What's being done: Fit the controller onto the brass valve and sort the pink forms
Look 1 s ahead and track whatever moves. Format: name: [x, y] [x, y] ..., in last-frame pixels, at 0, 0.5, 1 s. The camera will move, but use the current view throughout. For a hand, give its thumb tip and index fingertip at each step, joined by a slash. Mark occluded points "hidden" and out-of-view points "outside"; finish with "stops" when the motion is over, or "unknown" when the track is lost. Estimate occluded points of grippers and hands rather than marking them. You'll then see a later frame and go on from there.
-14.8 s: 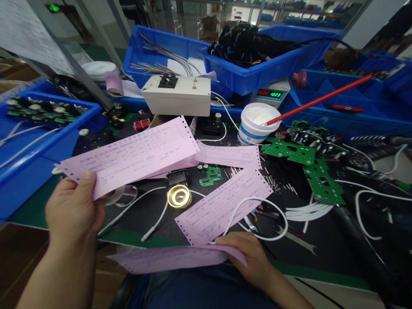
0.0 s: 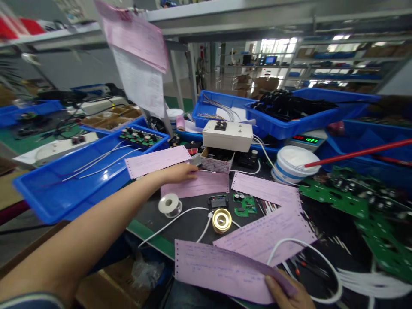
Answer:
pink perforated form: [195, 184] [175, 194] [144, 211]

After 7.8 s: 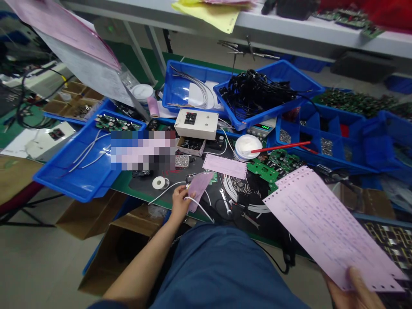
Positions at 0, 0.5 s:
pink perforated form: [328, 233] [293, 220]
left hand: [193, 193]/[191, 193] [197, 187]/[184, 180]
right hand: [351, 261]/[355, 248] [314, 246]/[315, 235]

